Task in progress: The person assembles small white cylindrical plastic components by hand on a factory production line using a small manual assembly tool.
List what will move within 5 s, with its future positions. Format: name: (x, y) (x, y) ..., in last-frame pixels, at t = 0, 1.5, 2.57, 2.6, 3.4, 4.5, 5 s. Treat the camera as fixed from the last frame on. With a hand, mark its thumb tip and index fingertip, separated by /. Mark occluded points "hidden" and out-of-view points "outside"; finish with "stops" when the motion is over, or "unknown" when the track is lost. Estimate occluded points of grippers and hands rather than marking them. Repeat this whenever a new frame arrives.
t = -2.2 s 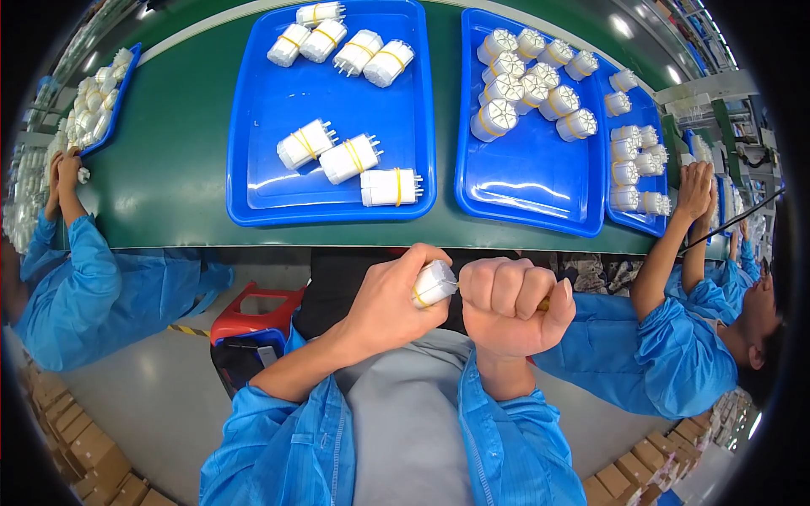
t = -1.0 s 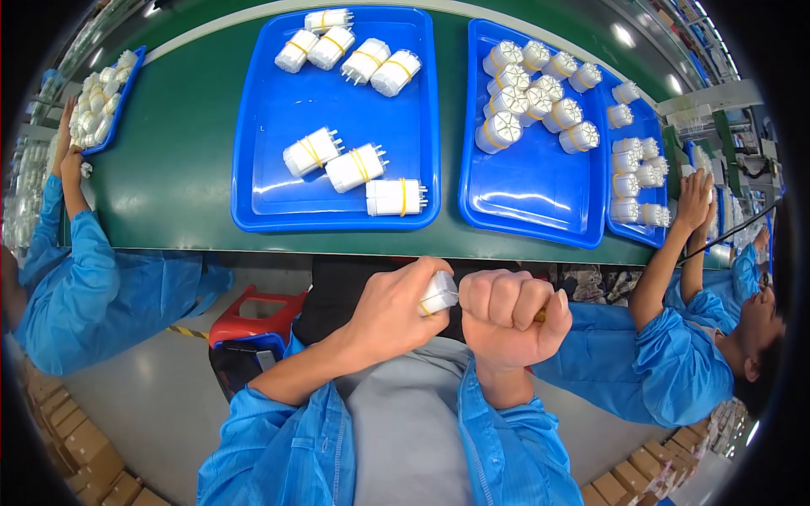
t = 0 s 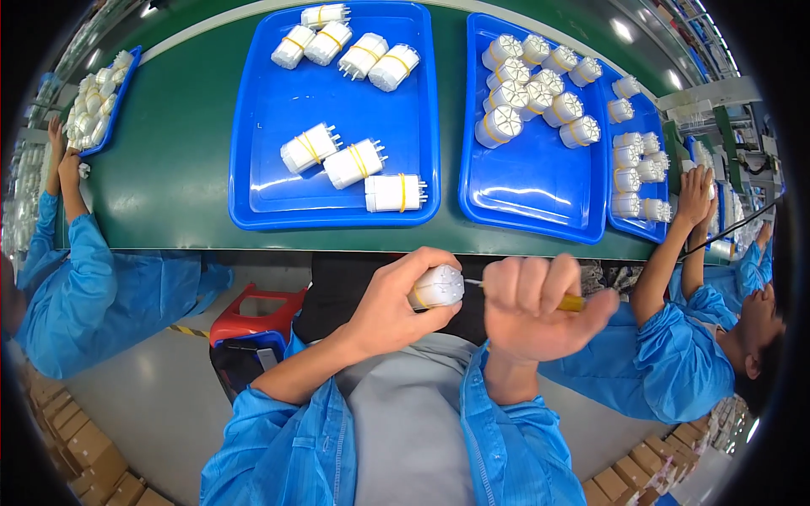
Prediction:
yellow-handled pick tool: (557, 301) (454, 278) (586, 246) (606, 237) (630, 192) (515, 259) (558, 280)
white cylindrical component with yellow band: (437, 288) (425, 286) (287, 84) stops
white cylindrical component with yellow band: (580, 132) (580, 132) (580, 132) (580, 132) (589, 133) (471, 218) (421, 235)
left hand: (449, 303)/(450, 267) (436, 295)/(436, 269) (303, 89)/(291, 42) (299, 84)/(285, 34) (386, 143)/(408, 66) (496, 277)/(484, 200) (469, 261)/(461, 232)
right hand: (611, 286)/(550, 315) (452, 287)/(454, 268) (553, 229)/(572, 193) (570, 216)/(587, 175) (589, 173)/(621, 103) (532, 224)/(509, 215) (580, 257)/(543, 294)

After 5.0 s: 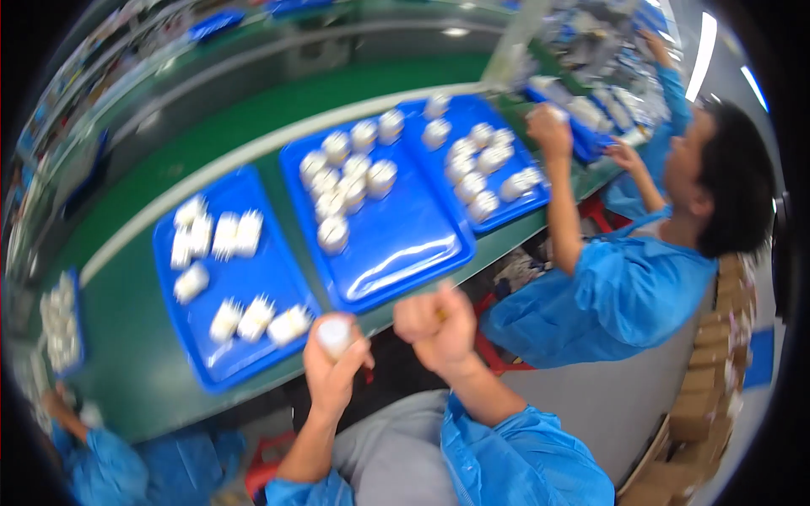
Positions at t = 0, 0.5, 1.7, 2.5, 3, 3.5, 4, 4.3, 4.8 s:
yellow-handled pick tool: (442, 312) (432, 333) (439, 330) (428, 329) (384, 332) (387, 329) (403, 321) (426, 342) (419, 348)
white cylindrical component with yellow band: (334, 336) (373, 349) (379, 352) (362, 357) (355, 350) (348, 353) (356, 356) (368, 361) (377, 367)
left hand: (364, 340)/(352, 322) (389, 357)/(380, 344) (388, 363)/(379, 344) (374, 366)/(351, 339) (354, 362)/(355, 331) (321, 353)/(344, 320) (327, 354)/(352, 320) (379, 372)/(376, 343) (386, 376)/(383, 350)
right hand: (447, 285)/(439, 329) (473, 294)/(447, 344) (452, 302)/(440, 341) (453, 299)/(424, 333) (386, 327)/(379, 335) (389, 326)/(381, 332) (395, 328)/(392, 336) (484, 303)/(457, 350) (470, 311)/(444, 356)

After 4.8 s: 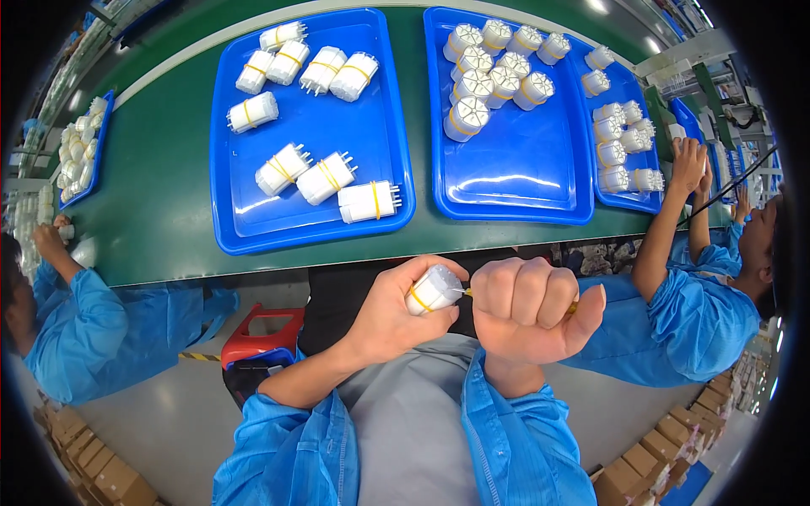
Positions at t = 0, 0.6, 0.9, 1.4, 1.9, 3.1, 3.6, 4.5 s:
yellow-handled pick tool: (525, 300) (524, 302) (542, 294) (539, 287) (526, 295) (514, 276) (510, 150) (579, 282)
white cylindrical component with yellow band: (434, 291) (437, 291) (435, 286) (432, 280) (436, 290) (361, 216) (294, 112) (285, 121)
white cylindrical component with yellow band: (466, 118) (466, 118) (466, 118) (466, 118) (466, 118) (466, 118) (466, 118) (443, 239)
left hand: (455, 311)/(463, 279) (457, 313)/(463, 281) (457, 303)/(459, 274) (454, 296)/(459, 257) (457, 311)/(461, 276) (384, 221)/(379, 188) (324, 144)/(325, 112) (454, 257)/(466, 209)
right hand: (607, 288)/(544, 321) (602, 293)/(545, 324) (581, 265)/(535, 308) (615, 269)/(562, 305) (590, 275)/(540, 315) (577, 251)/(559, 284) (478, 133)/(503, 138) (618, 264)/(565, 295)

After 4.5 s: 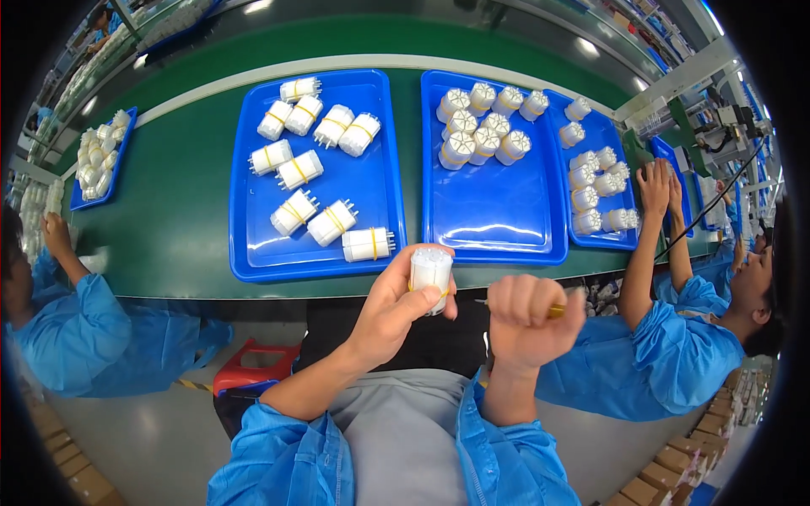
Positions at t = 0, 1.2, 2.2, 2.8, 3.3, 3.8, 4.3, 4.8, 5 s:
yellow-handled pick tool: (547, 310) (522, 312) (466, 300) hidden hidden hidden hidden hidden hidden
white cylindrical component with yellow band: (429, 278) (433, 307) (427, 307) (417, 293) (418, 292) (419, 296) (420, 297) (408, 254) (361, 180)
left hand: (436, 290)/(448, 252) (454, 324)/(447, 282) (448, 323)/(433, 278) (441, 315)/(435, 285) (435, 309)/(439, 272) (439, 311)/(434, 274) (440, 317)/(429, 273) (409, 275)/(414, 219) (353, 193)/(373, 156)
right hand: (581, 291)/(535, 322) (591, 303)/(543, 333) (518, 280)/(508, 313) unknown

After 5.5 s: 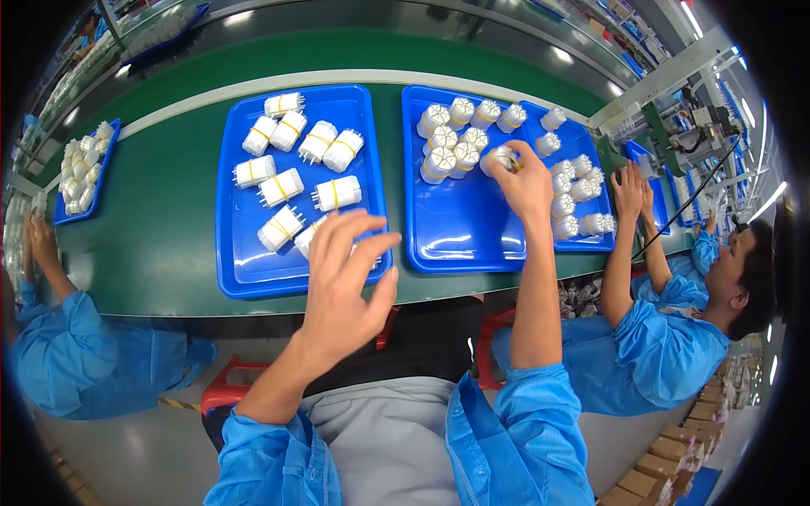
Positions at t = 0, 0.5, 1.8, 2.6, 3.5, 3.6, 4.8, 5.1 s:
yellow-handled pick tool: (513, 164) (456, 319) (441, 326) hidden (438, 322) (438, 322) (494, 192) (475, 167)
white cylindrical component with yellow band: (499, 161) (438, 275) (428, 291) (428, 304) (404, 327) (404, 328) (241, 219) (243, 228)
left hand: (383, 271)/(390, 240) (447, 296)/(442, 254) (428, 305)/(423, 262) (437, 319)/(429, 274) (417, 327)/(412, 307) (417, 327)/(412, 308) (251, 218)/(227, 197) (253, 227)/(233, 199)
right hand: (495, 161)/(510, 147) (475, 280)/(433, 273) (465, 293)/(412, 292) (463, 300)/(414, 297) (432, 327)/(438, 324) (430, 327)/(437, 324) (466, 191)/(475, 180) (462, 167)/(472, 144)

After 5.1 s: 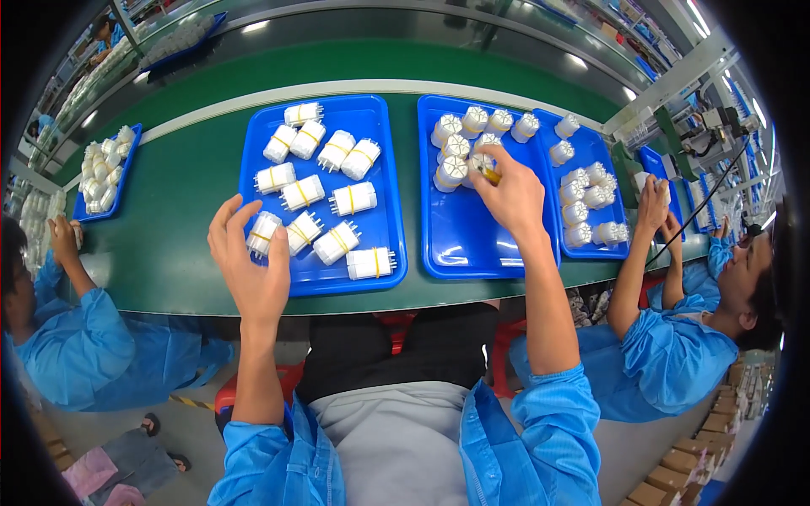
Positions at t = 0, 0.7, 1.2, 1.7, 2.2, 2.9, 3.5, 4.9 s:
yellow-handled pick tool: (491, 176) (494, 312) (518, 331) (519, 331) (515, 333) (516, 319) (523, 338) (521, 308)
white cylindrical component with yellow band: (481, 168) (426, 290) (438, 318) (439, 324) (431, 322) (430, 322) (430, 331) (416, 321)
left hand: (274, 231)/(254, 204) (443, 304)/(439, 258) (460, 343)/(461, 322) (454, 346)/(456, 329) (449, 345)/(447, 318) (446, 337)/(443, 316) (449, 349)/(442, 325) (436, 334)/(425, 302)
right hand: (478, 175)/(488, 153) (511, 289)/(494, 311) (587, 317)/(535, 347) (567, 314)/(523, 344) (579, 315)/(533, 347) (542, 292)/(512, 333) (555, 322)/(514, 350) (572, 282)/(521, 311)

